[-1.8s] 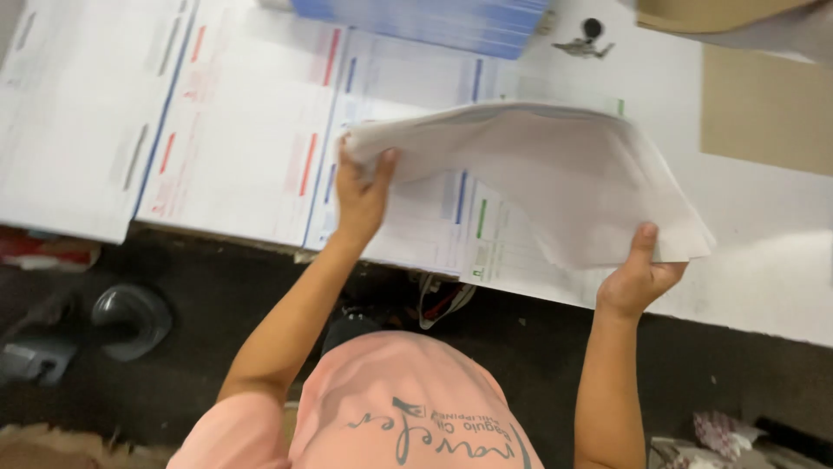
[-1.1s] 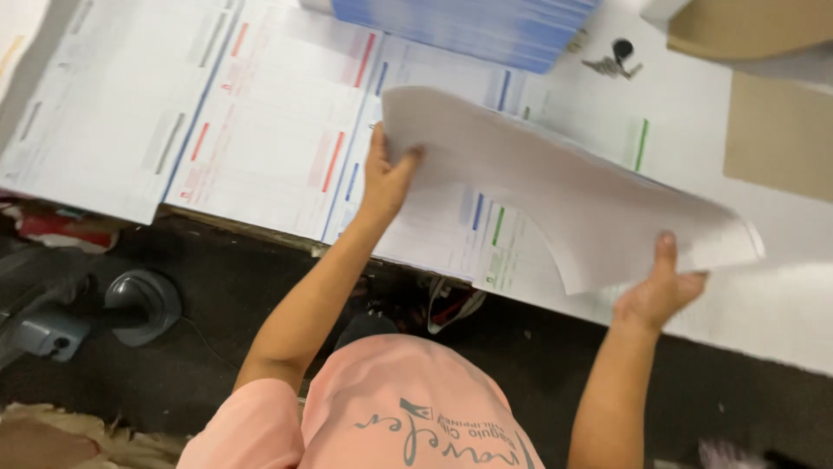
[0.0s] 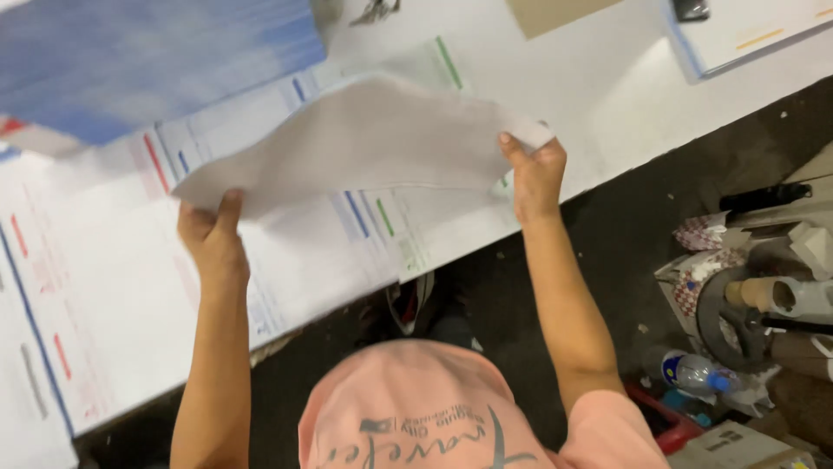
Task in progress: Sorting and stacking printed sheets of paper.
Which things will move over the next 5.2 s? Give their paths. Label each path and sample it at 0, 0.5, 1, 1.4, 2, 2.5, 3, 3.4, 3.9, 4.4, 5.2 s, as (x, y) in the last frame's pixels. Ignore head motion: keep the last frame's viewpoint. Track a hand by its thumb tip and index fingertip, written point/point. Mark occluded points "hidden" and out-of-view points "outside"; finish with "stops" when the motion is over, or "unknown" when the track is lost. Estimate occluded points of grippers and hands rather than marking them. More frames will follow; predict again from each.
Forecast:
collated bundle of printed sheets with orange marks: (371, 141) (568, 115) (697, 76) outside (635, 86) outside outside outside outside outside outside
black smartphone: (690, 7) (690, 7) (690, 7) (690, 7) (690, 7) (690, 7) (690, 7) (660, 13) (630, 19) (655, 16) (633, 57)
left hand: (231, 201)/(209, 183) (336, 189)/(328, 186) (501, 143)/(523, 141) (519, 122)/(536, 113) (450, 151)/(439, 146) (463, 113)/(452, 102) (546, 80)/(538, 78) (666, 30)/(661, 41) (647, 43)/(624, 20) (695, 25)/(660, 15) (683, 43)/(641, 37)
right hand: (501, 140)/(512, 122) (584, 109)/(592, 96) (537, 155)/(527, 141) (602, 111)/(589, 92) (623, 120)/(626, 115) (691, 101)/(691, 92) (734, 66)/(729, 58) (807, 10)/(802, 6) (793, 11)/(787, 10) (768, 4)/(761, 2) (741, 22)/outside

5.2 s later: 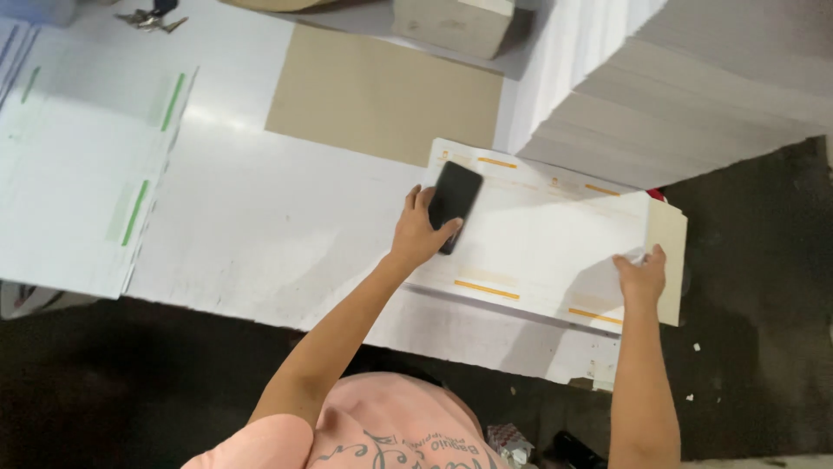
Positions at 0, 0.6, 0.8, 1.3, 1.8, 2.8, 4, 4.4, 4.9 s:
collated bundle of printed sheets with orange marks: (534, 241) (373, 267) (373, 267) (373, 267) (373, 267) hidden hidden hidden hidden
black smartphone: (453, 206) (475, 178) (475, 178) (475, 178) (475, 178) (475, 178) hidden hidden hidden
left hand: (456, 220)/(427, 186) (271, 255)/(263, 227) (272, 254)/(266, 225) (266, 257)/(264, 229) (270, 286)/(263, 249) (32, 425)/(31, 420) outside outside outside
right hand: (616, 254)/(661, 242) (473, 247)/(506, 236) (476, 249)/(505, 240) (472, 255)/(495, 247) (485, 253)/(504, 243) (265, 245)/(282, 236) outside outside outside

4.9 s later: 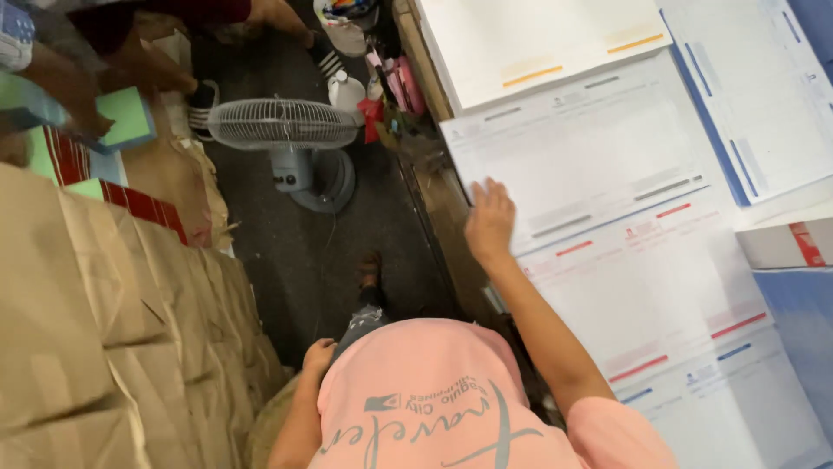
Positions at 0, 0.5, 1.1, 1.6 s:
sheaf of white forms with orange marks: (544, 39) (544, 39) (515, 62) (520, 45)
left hand: (336, 344)/(332, 340) (296, 242)/(291, 238) (341, 125)/(344, 115) (438, 51)/(447, 43)
right hand: (473, 214)/(478, 186) (462, 114)/(474, 90) (439, 68)/(443, 79) (461, 75)/(458, 83)

